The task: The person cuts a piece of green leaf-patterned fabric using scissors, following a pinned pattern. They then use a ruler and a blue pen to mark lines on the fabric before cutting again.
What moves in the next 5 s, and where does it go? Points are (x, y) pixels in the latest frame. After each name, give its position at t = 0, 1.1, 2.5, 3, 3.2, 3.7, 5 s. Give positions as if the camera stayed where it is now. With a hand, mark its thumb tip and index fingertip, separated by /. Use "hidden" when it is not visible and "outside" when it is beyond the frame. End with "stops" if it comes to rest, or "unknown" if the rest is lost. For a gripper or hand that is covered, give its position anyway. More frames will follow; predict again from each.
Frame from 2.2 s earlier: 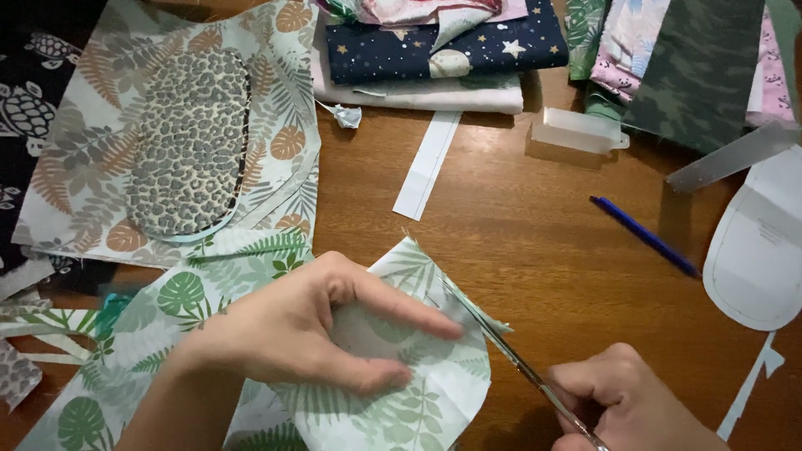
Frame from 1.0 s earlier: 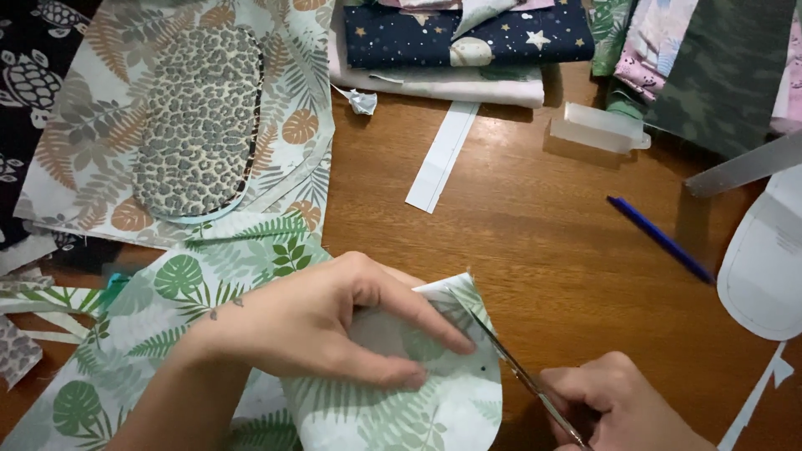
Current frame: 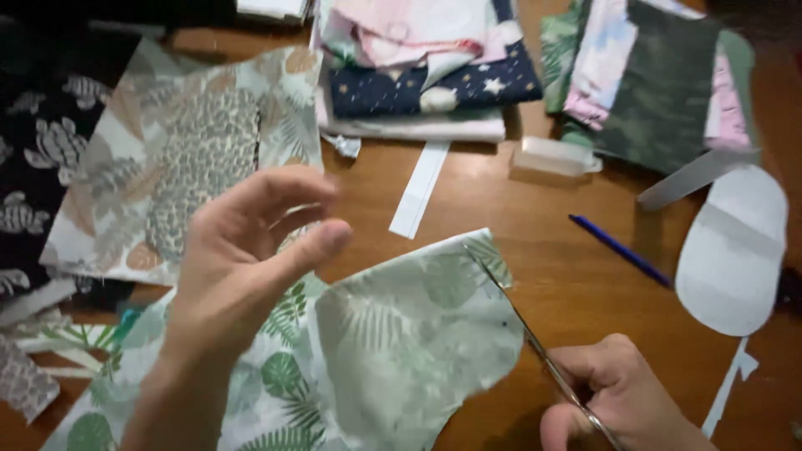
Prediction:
metal scissors: (541, 351) (528, 333) (540, 340) (532, 345) (538, 343) (536, 343) (531, 334)
pinned oval green leaf fabric piece: (414, 332) (411, 244) (403, 240) (413, 250) (425, 263) (418, 257) (431, 271)
left hand: (354, 238)/(343, 220) (417, 270)/(421, 237) (418, 280)/(416, 232) (435, 298)/(443, 257) (440, 305)/(435, 227) (437, 307)/(446, 264) (446, 323)/(448, 268)
right hand: (521, 433)/(590, 413) (505, 403)/(556, 398) (543, 428)/(586, 411) (555, 422)/(555, 413) (564, 422)/(554, 417) (549, 418)/(579, 409) (513, 423)/(567, 417)

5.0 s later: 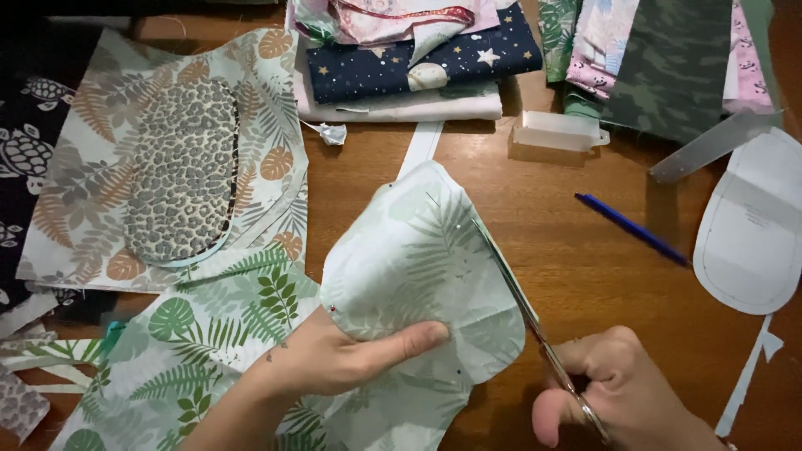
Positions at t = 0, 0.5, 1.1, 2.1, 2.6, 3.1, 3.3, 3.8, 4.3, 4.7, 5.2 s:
metal scissors: (536, 328) (537, 330) (539, 340) (523, 333) (521, 343) (517, 337) (517, 336) (522, 339) (517, 338) (525, 344) (524, 347)
pinned oval green leaf fabric piece: (424, 269) (420, 263) (412, 267) (392, 246) (404, 272) (404, 266) (404, 266) (416, 281) (421, 278) (430, 296) (416, 316)
green leaf fabric offcut strip: hidden hidden (534, 296) (540, 313) (491, 274) (483, 259) (482, 256) (502, 281) (503, 279) (524, 291) (522, 299)
left hand: (440, 330)/(441, 265) (434, 338)/(423, 247) (417, 287)/(427, 272) (334, 248)/(378, 197) (425, 288)/(416, 241) (419, 276)/(409, 235) (417, 275)/(405, 233) (445, 308)/(445, 265) (442, 312)/(439, 260) (462, 334)/(460, 290) (360, 367)/(435, 301)
right hand: (519, 425)/(578, 416) (519, 413)/(560, 425) (550, 425)/(582, 402) (513, 414)/(555, 419) (526, 438)/(568, 409) (506, 428)/(564, 419) (502, 422)/(547, 424) (519, 434)/(558, 414) (503, 430)/(552, 421) (517, 430)/(559, 412) (508, 430)/(576, 409)

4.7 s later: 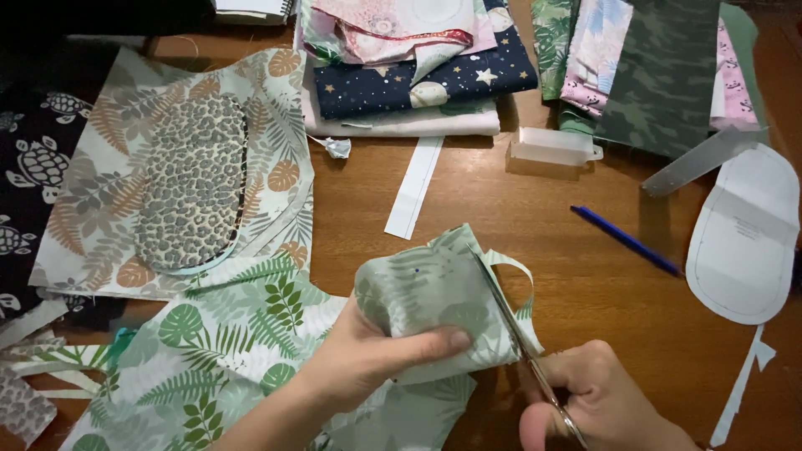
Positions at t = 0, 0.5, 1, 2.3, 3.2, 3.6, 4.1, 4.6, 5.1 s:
metal scissors: (524, 351) (524, 355) (503, 365) (501, 372) (501, 379) (503, 379) (501, 382) (573, 264) (594, 249)
pinned oval green leaf fabric piece: (432, 303) (423, 318) (427, 347) (410, 366) (410, 390) (406, 387) (397, 386) (418, 331) (422, 285)
green leaf fabric offcut strip: (523, 298) (520, 302) (516, 314) (506, 336) (504, 338) (501, 337) (501, 335) (506, 322) (518, 345)
left hand: (463, 339)/(461, 297) (371, 364)/(439, 306) (428, 318)/(429, 322) (423, 323)/(419, 337) (438, 347)/(432, 365) (435, 338)/(426, 356) (429, 341)/(410, 360) (418, 281)/(423, 290) (400, 240)/(416, 240)
right hand: (517, 435)/(558, 418) (508, 436)/(574, 416) (521, 439)/(564, 426) (506, 441)/(566, 431) (521, 441)/(568, 433) (517, 441)/(579, 425) (512, 450)/(571, 434) (546, 350)/(566, 372) (555, 314)/(581, 334)

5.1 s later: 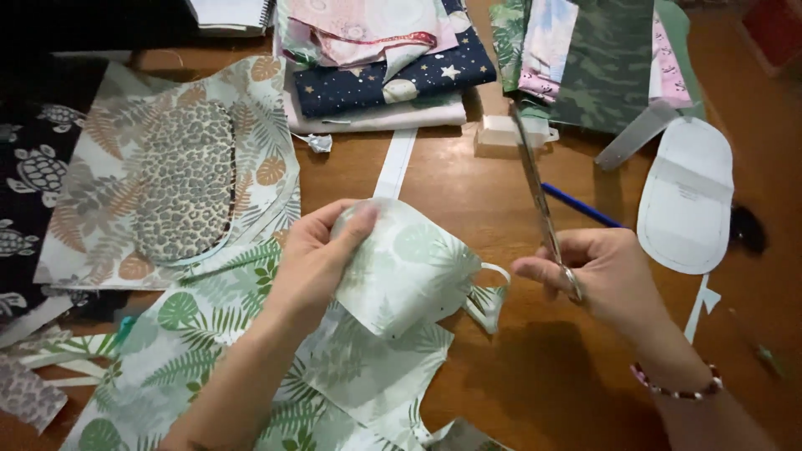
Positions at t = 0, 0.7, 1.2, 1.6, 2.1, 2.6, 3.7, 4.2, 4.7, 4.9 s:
metal scissors: (544, 213) (597, 208) (592, 212) (683, 181) outside outside hidden hidden (526, 242) (534, 214)
pinned oval green leaf fabric piece: (403, 266) (405, 99) (395, 105) stops
large green leaf fabric: (288, 370) (288, 370) (288, 370) (288, 370) (288, 370) (288, 370) (288, 370) (288, 370) outside outside
green leaf fabric offcut strip: (486, 301) (471, 287) (505, 291) (597, 264) outside (680, 307) (212, 272) outside outside outside
thin white paper scrap: (699, 307) (699, 307) (699, 307) (699, 307) (699, 307) (615, 326) (250, 312) hidden hidden hidden
left hand: (376, 213)/(391, 216) (371, 33)/outside (474, 290)/(471, 285) (561, 276)/(546, 272) (754, 315)/(734, 299) (645, 320)/(638, 298) (185, 313)/(212, 284) outside outside/(249, 445) outside/(277, 448)
right hand: (516, 271)/(540, 288) (561, 260)/(604, 290) (559, 250)/(597, 287) (637, 220)/(661, 269) outside outside unknown

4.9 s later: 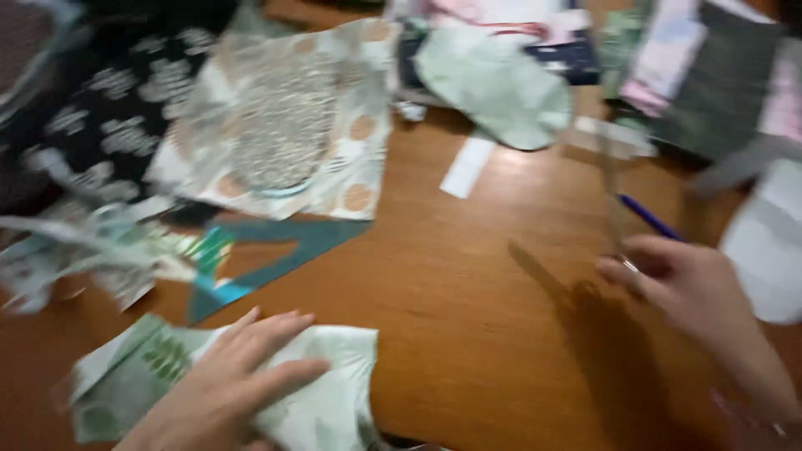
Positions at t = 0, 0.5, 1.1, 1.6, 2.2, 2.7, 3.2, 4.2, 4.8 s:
metal scissors: (613, 213) (550, 24) (557, 35) stops
large green leaf fabric: (251, 388) (373, 378) (380, 332) (373, 323) (379, 323) (368, 347) (368, 347) (365, 342) (341, 339)
blue pen: (649, 218) (649, 218) (649, 218) (649, 218) (651, 221) (661, 211) (652, 210) (547, 258) (549, 254)
white rectangular paper template strip: (467, 167) (467, 167) (467, 167) (467, 167) (467, 167) (467, 167) (467, 167) (482, 157) (489, 305)
left hand: outside/(329, 364) (467, 299)/(460, 305) (509, 239)/(486, 254) (505, 243)/(488, 249) (527, 287)/(538, 264) (351, 213)/(358, 185) (337, 241)/(332, 225) (433, 180)/(450, 193) (468, 381)/(457, 378)
right hand: (604, 271)/(613, 270) (555, 62)/(567, 61) (544, 101)/(537, 109) (640, 270)/(622, 254) (690, 235)/(692, 221) (680, 230)/(674, 213) (672, 228)/(665, 216) (550, 288)/(559, 263) (554, 273)/(564, 268)

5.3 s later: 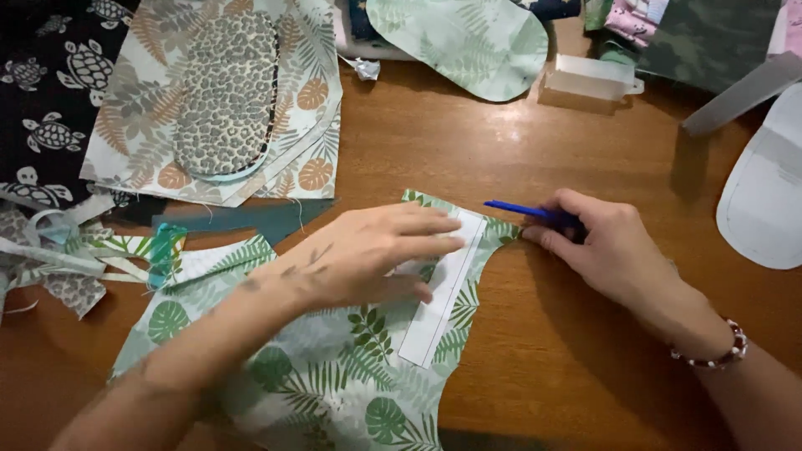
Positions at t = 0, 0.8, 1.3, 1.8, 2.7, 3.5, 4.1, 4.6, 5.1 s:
large green leaf fabric: (307, 351) (310, 302) (311, 312) (295, 304) stops
blue pen: (534, 213) (544, 213) (548, 220) (572, 190) (554, 189) (563, 191) (562, 192) (562, 195) (568, 192)
white rectangular paper template strip: (442, 288) (454, 295) stops
left hand: (428, 301)/(459, 252) (457, 328)/(483, 256) (461, 324)/(490, 263) (463, 322)/(493, 263) (462, 311)/(493, 252) (459, 316)/(489, 253) stops
right hand: (529, 234)/(540, 228) (536, 235)/(542, 229) (541, 244)/(544, 238) (558, 214)/(554, 212) (497, 217)/(502, 206) (499, 215)/(505, 206) (499, 217)/(504, 210) (501, 219)/(508, 212) (508, 223)/(518, 217)

